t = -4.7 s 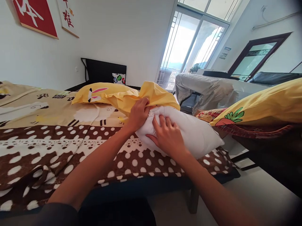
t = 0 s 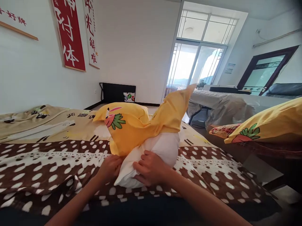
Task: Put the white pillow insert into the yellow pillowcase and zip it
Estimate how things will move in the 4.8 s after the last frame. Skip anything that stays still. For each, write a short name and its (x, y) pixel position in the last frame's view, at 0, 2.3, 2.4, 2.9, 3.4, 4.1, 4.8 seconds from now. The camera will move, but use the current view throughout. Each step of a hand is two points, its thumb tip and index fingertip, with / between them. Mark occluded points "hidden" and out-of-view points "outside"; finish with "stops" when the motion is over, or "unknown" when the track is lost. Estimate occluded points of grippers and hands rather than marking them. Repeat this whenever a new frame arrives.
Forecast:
white pillow insert: (153, 156) (158, 155) (157, 154) (158, 157) (156, 159) (180, 171) (182, 133)
yellow zippered pillowcase: hidden (155, 126) (155, 123) (152, 126) (152, 129) (175, 138) (163, 120)
right hand: (134, 174)/(140, 166) (148, 140)/(147, 141) (149, 141)/(148, 142) (155, 152)/(151, 140) (161, 137)/(161, 133) (175, 188)/(170, 178) (153, 143)/(152, 139)

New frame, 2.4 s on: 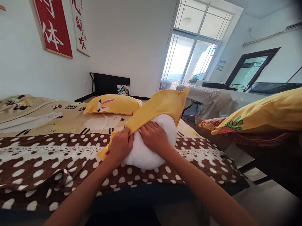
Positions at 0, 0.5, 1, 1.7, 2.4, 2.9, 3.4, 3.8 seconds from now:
white pillow insert: (150, 144) (151, 147) (149, 148) (172, 159) (176, 123) (146, 129) (172, 136) (144, 141)
yellow zippered pillowcase: (149, 114) (146, 117) (146, 120) (169, 128) (158, 109) (130, 124) (148, 125) (147, 117)
left hand: (130, 134)/(130, 137) (142, 131)/(144, 131) (137, 146)/(137, 140) (145, 143)/(149, 149) (148, 121)/(149, 129) (136, 130)/(133, 136) (148, 154)/(147, 156) (128, 133)/(130, 134)
right hand: (143, 132)/(142, 133) (149, 142)/(145, 131) (154, 127)/(155, 124) (166, 174)/(163, 165) (147, 134)/(146, 130) (140, 142)/(139, 127) (149, 161)/(147, 151) (144, 149)/(143, 135)

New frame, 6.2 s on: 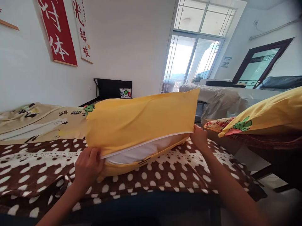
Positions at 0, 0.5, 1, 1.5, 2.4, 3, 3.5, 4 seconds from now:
white pillow insert: (139, 152) (133, 120) (135, 141) (137, 141) (118, 132) hidden hidden (150, 98)
yellow zippered pillowcase: (142, 127) (133, 133) (138, 149) (139, 147) (130, 157) (134, 151) (139, 151) (135, 124)
left hand: (102, 152)/(102, 153) (74, 105)/(75, 110) (84, 139)/(83, 143) (96, 157)/(103, 151) (105, 142)/(99, 147) (112, 132)/(113, 137) (124, 122)/(118, 127) (73, 83)/(81, 88)
right hand: (189, 132)/(189, 129) (186, 123)/(184, 114) (183, 141)/(178, 128) (189, 138)/(181, 131) (154, 129)/(159, 132) (149, 113)/(153, 119) (156, 123)/(163, 130) (183, 108)/(188, 119)

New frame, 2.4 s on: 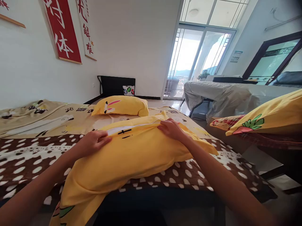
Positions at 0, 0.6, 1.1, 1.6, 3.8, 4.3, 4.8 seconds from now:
white pillow insert: (123, 129) hidden hidden (156, 94) hidden (92, 165) (125, 117)
yellow zippered pillowcase: (134, 154) (139, 148) (143, 148) (141, 121) hidden (123, 119) (130, 134)
left hand: (110, 139)/(104, 143) (117, 129)/(117, 133) (128, 119)/(123, 124) (80, 80)/(87, 85) unknown
right hand: (158, 127)/(163, 130) (154, 111)/(157, 117) (160, 120)/(167, 127) (190, 104)/(195, 117) unknown

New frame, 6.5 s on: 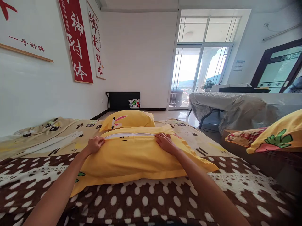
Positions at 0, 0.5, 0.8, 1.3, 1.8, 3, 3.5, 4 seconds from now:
white pillow insert: (130, 135) (131, 132) (134, 136) (139, 143) (148, 141) (149, 134) (146, 128) (146, 129)
yellow zippered pillowcase: (134, 154) (135, 152) (137, 149) (161, 169) (156, 165) (147, 136) (146, 137) (146, 139)
left hand: (105, 141)/(104, 144) (107, 130)/(106, 133) (115, 123)/(114, 127) (131, 148)/(127, 153) (132, 144)/(132, 148) (120, 134)/(121, 136) (123, 128)/(122, 130) (121, 129)/(122, 129)
right hand: (157, 140)/(154, 136) (150, 139)/(150, 137) (158, 124)/(161, 130) (174, 126)/(180, 132) (178, 142)/(180, 141) (165, 140)/(167, 144) (162, 130)/(163, 135) (169, 132)/(172, 129)

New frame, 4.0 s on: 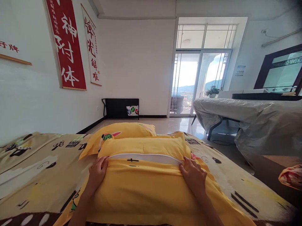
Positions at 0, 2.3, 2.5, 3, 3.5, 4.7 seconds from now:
white pillow insert: (146, 159) (141, 188) hidden hidden hidden hidden
yellow zippered pillowcase: (146, 179) (154, 174) (157, 172) (165, 185) (157, 209) outside
left hand: (107, 160)/(109, 158) (105, 171)/(103, 184) (106, 163)/(105, 174) (88, 163)/(87, 171) (63, 164)/(66, 158) unknown
right hand: (182, 164)/(185, 157) (157, 178)/(163, 188) (145, 192)/(155, 197) unknown

